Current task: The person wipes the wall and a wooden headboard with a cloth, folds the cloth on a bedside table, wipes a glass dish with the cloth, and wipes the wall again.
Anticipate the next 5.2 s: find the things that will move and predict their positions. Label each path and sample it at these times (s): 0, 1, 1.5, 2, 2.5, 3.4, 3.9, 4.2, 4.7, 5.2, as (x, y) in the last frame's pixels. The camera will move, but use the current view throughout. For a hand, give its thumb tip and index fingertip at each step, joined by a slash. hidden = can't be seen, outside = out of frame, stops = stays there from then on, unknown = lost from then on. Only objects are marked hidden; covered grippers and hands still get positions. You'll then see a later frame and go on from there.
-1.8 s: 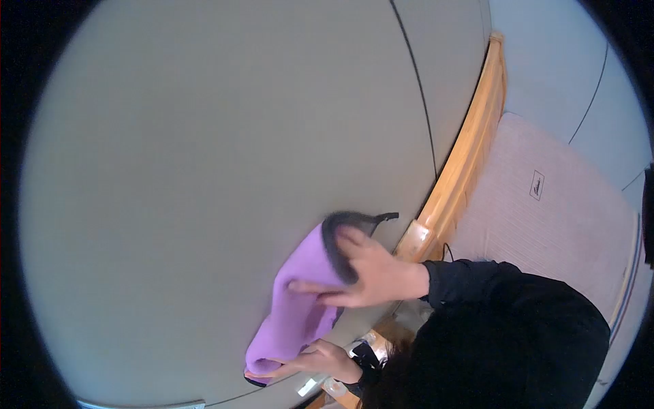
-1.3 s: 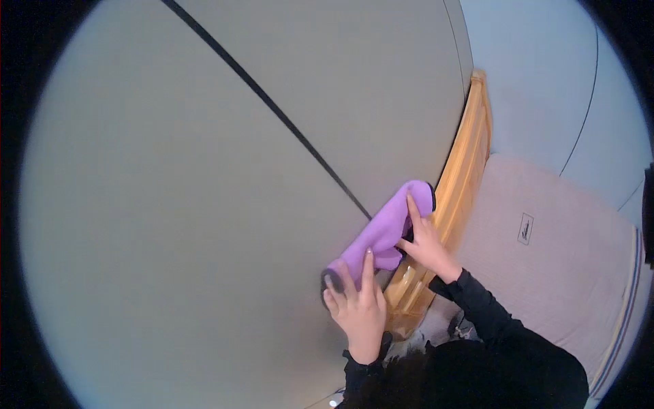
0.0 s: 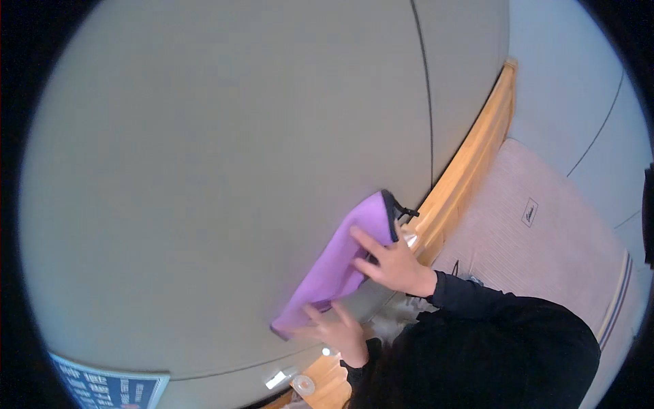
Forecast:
purple cloth with black trim: (335, 264) (357, 257) (392, 252) (440, 195) (475, 146) (447, 185) (466, 144) (465, 141) (467, 181) (436, 240)
left hand: (333, 298)/(297, 299) (343, 283)/(327, 269) (379, 284)/(366, 266) (434, 223)/(431, 204) (469, 174)/(468, 153) (447, 214)/(445, 197) (472, 177)/(468, 156) (470, 170)/(466, 152) (473, 203)/(468, 192) (429, 260)/(415, 255)
right hand: (356, 263)/(348, 230) (374, 261)/(367, 234) (406, 251)/(406, 227) (449, 187)/(448, 175) (483, 134)/(481, 124) (448, 184)/(450, 169) (471, 136)/(469, 128) (470, 128)/(467, 122) (463, 154)/(459, 148) (444, 220)/(444, 197)

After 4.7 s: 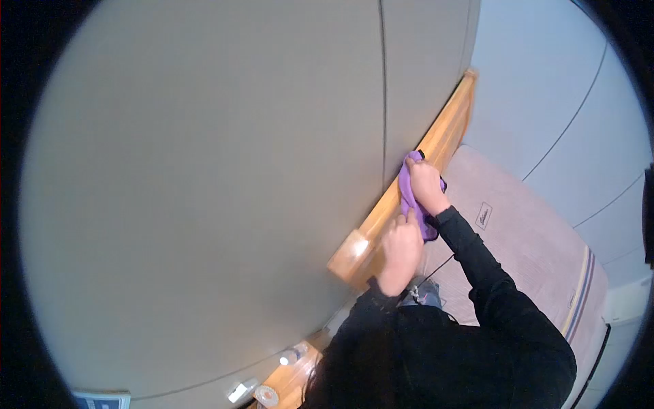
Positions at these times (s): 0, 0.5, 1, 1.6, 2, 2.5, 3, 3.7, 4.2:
purple cloth with black trim: (412, 199) (378, 252) (382, 213) (387, 215) (377, 226) (305, 328) (324, 294) (377, 232) (283, 342)
left hand: (414, 223)/(410, 212) (370, 272)/(356, 267) (381, 242)/(373, 228) (382, 239)/(378, 229) (365, 268)/(364, 254) (287, 377)/(274, 375) (314, 324)/(290, 326) (369, 265)/(363, 248) (279, 360)/(256, 369)
right hand: (413, 170)/(409, 163) (388, 232)/(390, 211) (392, 193)/(397, 176) (397, 199)/(399, 185) (386, 201)/(391, 175) (323, 315)/(310, 312) (354, 276)/(354, 253) (396, 224)/(415, 188) (306, 334)/(286, 334)

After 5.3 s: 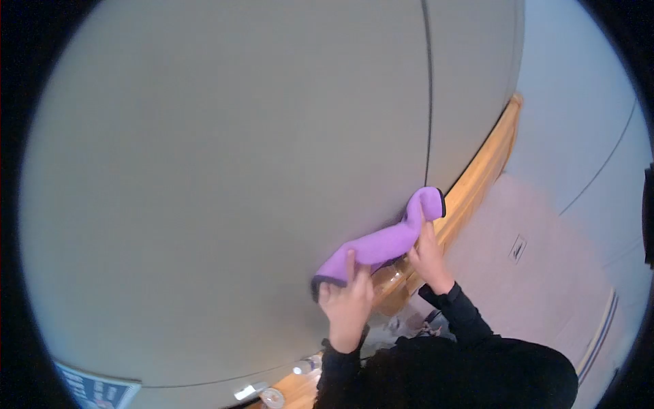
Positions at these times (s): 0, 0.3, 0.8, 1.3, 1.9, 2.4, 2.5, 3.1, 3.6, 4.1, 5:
purple cloth with black trim: (380, 243) (301, 313) (247, 367) (310, 272) (405, 200) (271, 331) (263, 358) (329, 286) (397, 214) (265, 330) (376, 252)
left hand: (360, 274)/(358, 263) (289, 327)/(259, 323) (242, 376)/(229, 375) (287, 312)/(251, 301) (377, 250)/(370, 227) (267, 366)/(231, 368) (263, 378)/(232, 381) (316, 323)/(282, 311) (385, 256)/(377, 231) (252, 353)/(211, 355) (370, 293)/(353, 278)
right hand: (403, 239)/(415, 202) (326, 298)/(321, 265) (274, 367)/(239, 359) (343, 264)/(343, 209) (418, 204)/(438, 153) (284, 342)/(243, 322) (278, 362)/(239, 351) (342, 286)/(367, 222) (405, 218)/(442, 168) (282, 337)/(262, 298) (380, 247)/(414, 197)

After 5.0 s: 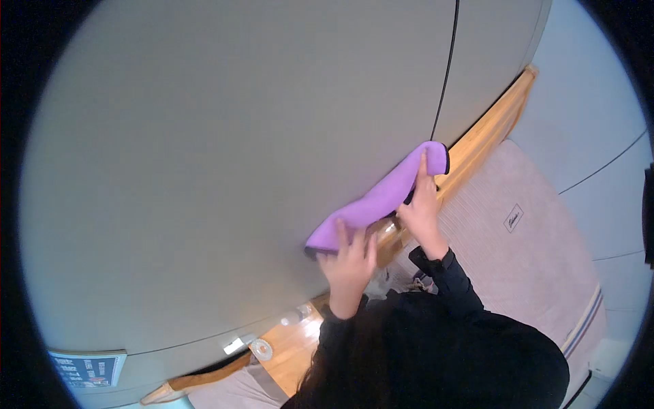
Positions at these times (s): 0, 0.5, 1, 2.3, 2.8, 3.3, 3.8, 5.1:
purple cloth with black trim: (381, 199) (335, 228) (286, 286) (344, 309) (370, 404) outside outside (313, 353)
left hand: (372, 240)/(356, 223) (311, 263)/(286, 258) (280, 308)/(250, 312) (328, 331)/(323, 325) outside outside outside (314, 363)/(305, 355)
right hand: (385, 195)/(425, 150) (345, 223)/(375, 174) (295, 290)/(290, 269) (384, 295)/(380, 291) (366, 375)/(362, 373) (351, 403)/(351, 400) (335, 388)/(337, 386) (325, 357)/(318, 347)

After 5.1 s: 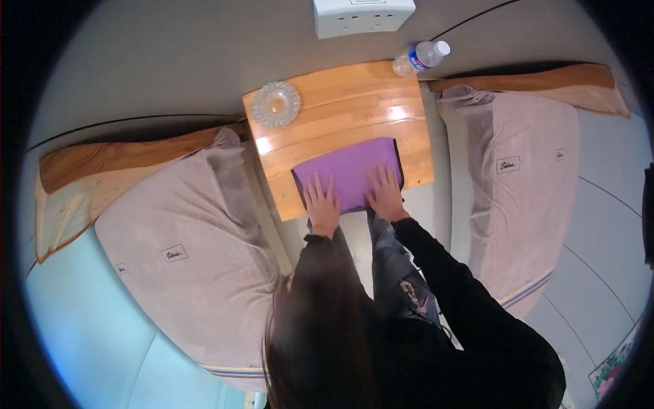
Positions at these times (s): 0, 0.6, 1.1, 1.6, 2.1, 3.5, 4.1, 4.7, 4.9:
purple cloth with black trim: (348, 174) (364, 112) (386, 137) (364, 153) (298, 149) (371, 160) (382, 114) (366, 152) (354, 117)
left hand: (339, 195)/(330, 174) (357, 131)/(351, 108) (376, 157)/(373, 133) (357, 173)/(348, 150) (297, 172)/(278, 152) (367, 188)/(361, 156) (377, 146)/(369, 112) (366, 179)/(354, 146) (356, 146)/(341, 114)
right hand: (367, 189)/(367, 165) (375, 126)/(377, 102) (399, 152)/(404, 128) (379, 167)/(378, 142) (314, 166)/(304, 144) (387, 173)/(392, 152) (396, 123)/(401, 102) (377, 167)/(377, 147) (365, 133)/(362, 110)

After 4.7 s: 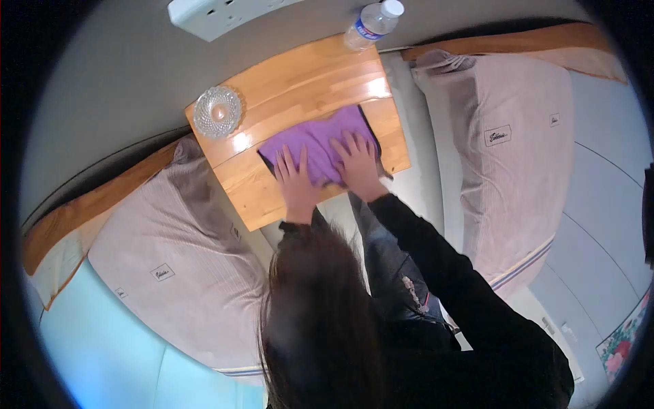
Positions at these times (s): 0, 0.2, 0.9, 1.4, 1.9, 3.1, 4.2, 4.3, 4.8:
purple cloth with black trim: (321, 148) (300, 111) (275, 187) (266, 175) (320, 136) (334, 100) (341, 177) (335, 179) outside
round cut-glass dish: (218, 111) (218, 111) (218, 111) (218, 111) (218, 111) (218, 111) (238, 161) (242, 187) outside
left hand: (326, 178)/(304, 145) (309, 143)/(284, 111) (279, 205)/(260, 188) (269, 194)/(251, 175) (311, 158)/(302, 133) (321, 123)/(309, 101) (229, 177)/(219, 168) (229, 204)/(218, 189) outside/(257, 407)
right hand: (337, 163)/(332, 140) (316, 126)/(307, 101) (293, 201)/(281, 180) (284, 188)/(276, 165) (338, 143)/(340, 118) (340, 99)/(350, 79) (349, 186)/(339, 172) (357, 176)/(353, 161) outside/(403, 397)

